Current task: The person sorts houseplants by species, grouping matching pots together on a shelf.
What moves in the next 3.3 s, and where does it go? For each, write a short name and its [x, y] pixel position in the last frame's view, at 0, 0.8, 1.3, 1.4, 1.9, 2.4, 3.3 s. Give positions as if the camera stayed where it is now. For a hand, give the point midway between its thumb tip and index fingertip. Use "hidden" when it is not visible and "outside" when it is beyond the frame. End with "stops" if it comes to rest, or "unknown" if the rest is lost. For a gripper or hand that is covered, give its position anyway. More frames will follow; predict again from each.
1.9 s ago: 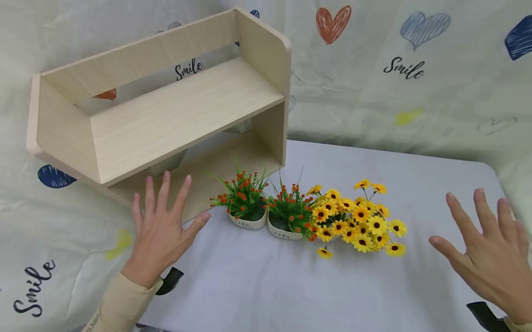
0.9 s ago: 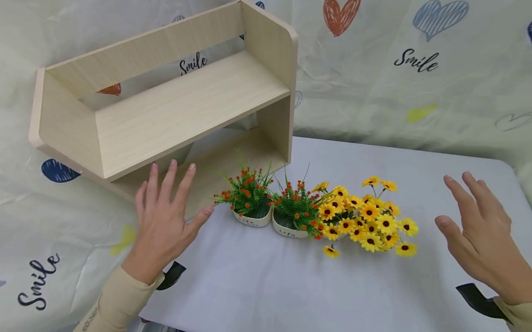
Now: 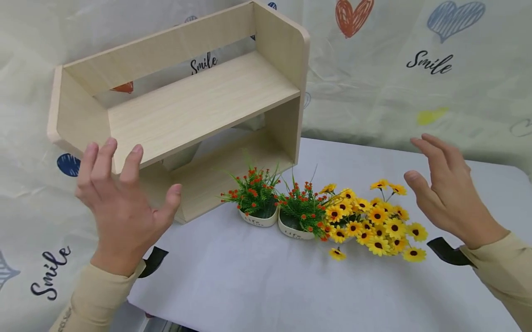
left hand: [161, 168] [81, 152] [100, 151] [101, 151] [105, 154] stops
right hand: [419, 154] [362, 98] [317, 80] [309, 78] [300, 74] [303, 67] [308, 64]

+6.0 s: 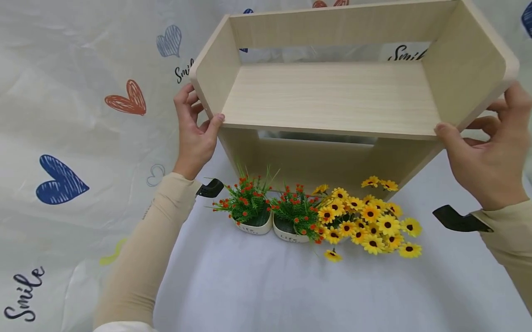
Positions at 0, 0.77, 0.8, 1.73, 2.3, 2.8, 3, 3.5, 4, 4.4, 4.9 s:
right hand: [471, 105] [471, 104] [471, 104] [468, 116] [465, 185] [418, 241] [405, 239] [401, 230] [395, 230] stops

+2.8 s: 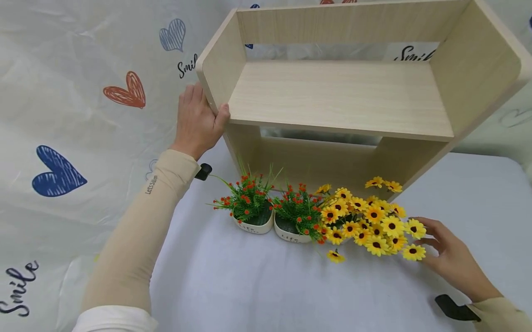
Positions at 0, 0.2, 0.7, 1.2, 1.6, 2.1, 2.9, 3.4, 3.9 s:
yellow daisies in white pot: [385, 224] [385, 224] [385, 224] [386, 224] [385, 224] [384, 225] [389, 228] [403, 225] [420, 211]
right hand: [419, 237] [407, 235] [403, 227] [397, 227] [398, 228] [396, 226] [406, 226] [423, 222] [436, 210]

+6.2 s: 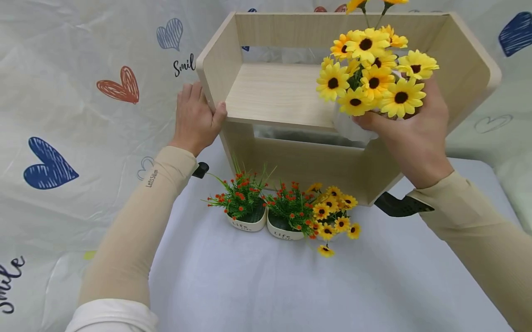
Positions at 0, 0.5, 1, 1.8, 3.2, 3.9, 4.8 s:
yellow daisies in white pot: [370, 81] [347, 73] [306, 69] [258, 58] [253, 56] stops
right hand: [381, 89] [362, 81] [323, 76] [277, 64] [275, 67] [299, 99] [373, 182]

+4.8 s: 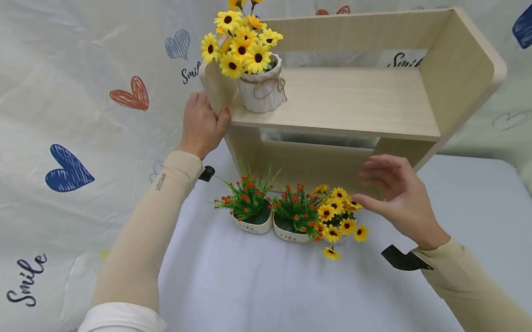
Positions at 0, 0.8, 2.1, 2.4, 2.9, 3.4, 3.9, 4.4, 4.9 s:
right hand: [373, 183] [376, 223] [351, 222] [350, 224] stops

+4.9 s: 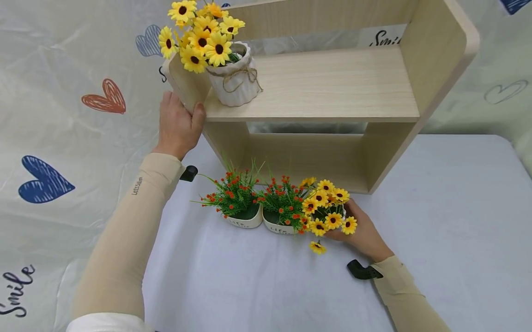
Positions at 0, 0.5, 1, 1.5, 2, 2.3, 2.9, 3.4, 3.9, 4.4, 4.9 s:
yellow-orange daisies in white pot: [325, 210] [326, 210] [330, 209] [346, 199] [358, 183] [355, 172] [351, 140] [348, 98] [350, 59] [346, 55] [346, 47]
right hand: [336, 213] [338, 214] [341, 214] [355, 206] [367, 193] [370, 182] [368, 159] [365, 119] [366, 75] [362, 69] [362, 57]

